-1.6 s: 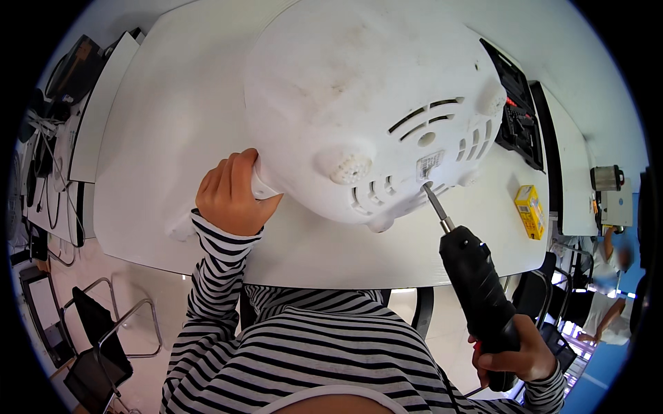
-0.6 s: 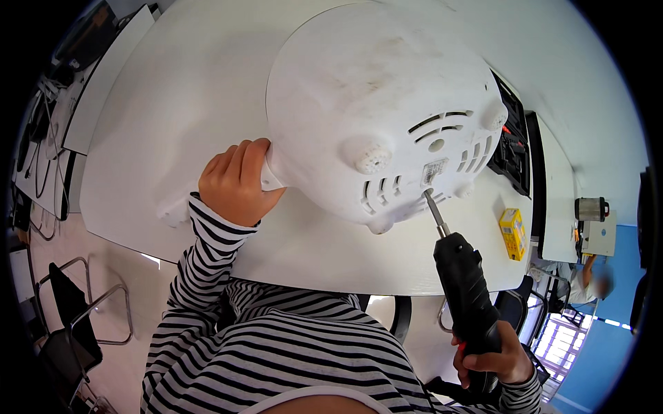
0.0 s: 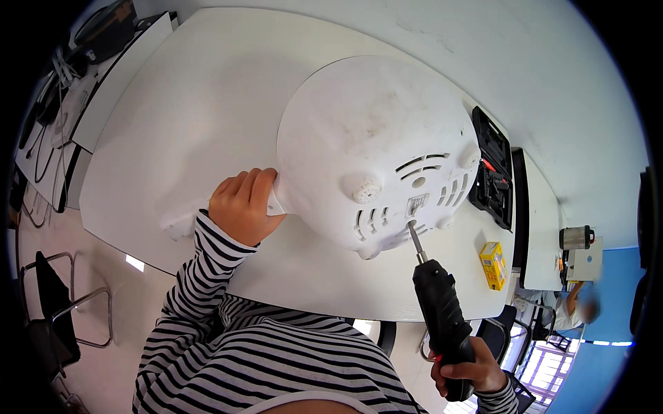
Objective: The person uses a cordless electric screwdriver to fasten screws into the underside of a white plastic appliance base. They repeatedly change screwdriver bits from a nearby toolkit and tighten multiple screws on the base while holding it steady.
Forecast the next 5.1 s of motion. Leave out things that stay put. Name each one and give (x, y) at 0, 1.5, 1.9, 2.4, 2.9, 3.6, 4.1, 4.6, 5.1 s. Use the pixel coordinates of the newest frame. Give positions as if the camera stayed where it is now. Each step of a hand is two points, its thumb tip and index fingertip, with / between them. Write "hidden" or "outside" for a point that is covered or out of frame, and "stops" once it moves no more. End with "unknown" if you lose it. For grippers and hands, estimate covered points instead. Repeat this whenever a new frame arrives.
white electric pan with long handle: (377, 153) (372, 153) (372, 154) (367, 172) (360, 189) (356, 202) stops
black electric screwdriver: (443, 319) (445, 313) (446, 312) (467, 318) (432, 304) (374, 352) (450, 287) (450, 225) (446, 225)
long metal screwdriver bit: (415, 239) (415, 236) (416, 234) (522, 253) (448, 239) hidden hidden (508, 204) (500, 204)
left hand: (282, 193)/(269, 174) (284, 191)/(267, 172) (283, 192)/(268, 171) (275, 206)/(266, 175) (280, 216)/(273, 187) (313, 353)/(297, 336) (426, 186)/(455, 187) (511, 198)/(506, 189) (494, 200)/(492, 199)
right hand: (443, 373)/(434, 357) (444, 369)/(437, 349) (444, 369)/(439, 348) (437, 354)/(433, 322) (410, 344)/(410, 325) (416, 369)/(413, 342) (460, 315)/(462, 292) (449, 253)/(441, 241) (447, 252)/(437, 242)

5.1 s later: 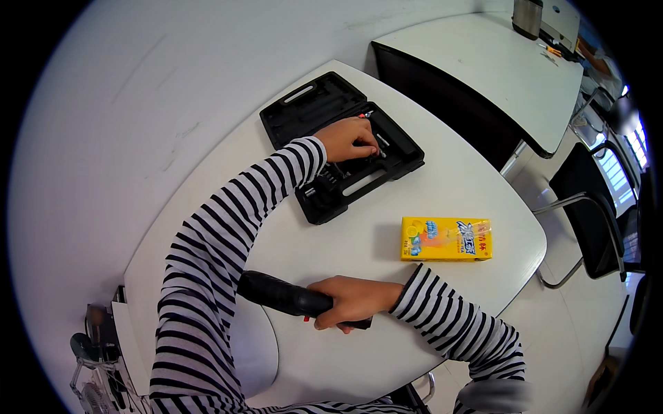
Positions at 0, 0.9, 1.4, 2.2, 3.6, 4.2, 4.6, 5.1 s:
black electric screwdriver: (297, 300) (294, 300) (292, 302) (292, 302) (309, 285) (322, 404) outside outside
left hand: (374, 153)/(376, 152) (363, 102)/(365, 104) (363, 151)/(367, 148) (329, 156)/(361, 151) (208, 163)/(236, 161) outside/(162, 411) outside outside
right hand: (321, 326)/(315, 317) (322, 326)/(318, 318) (321, 328)/(318, 320) (322, 329)/(320, 320) (340, 315)/(331, 302) outside/(316, 410) outside outside/(296, 413)

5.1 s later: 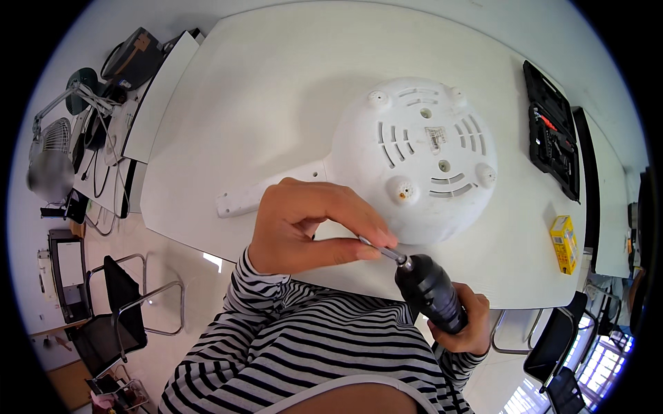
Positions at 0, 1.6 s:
black electric screwdriver: (432, 293) (435, 322)
gray hex-shank screwdriver bit: (381, 248) (414, 296)
left hand: (363, 250)/(371, 239) (412, 321)/(406, 291)
right hand: (435, 326)/(443, 291) (425, 345)/(411, 323)

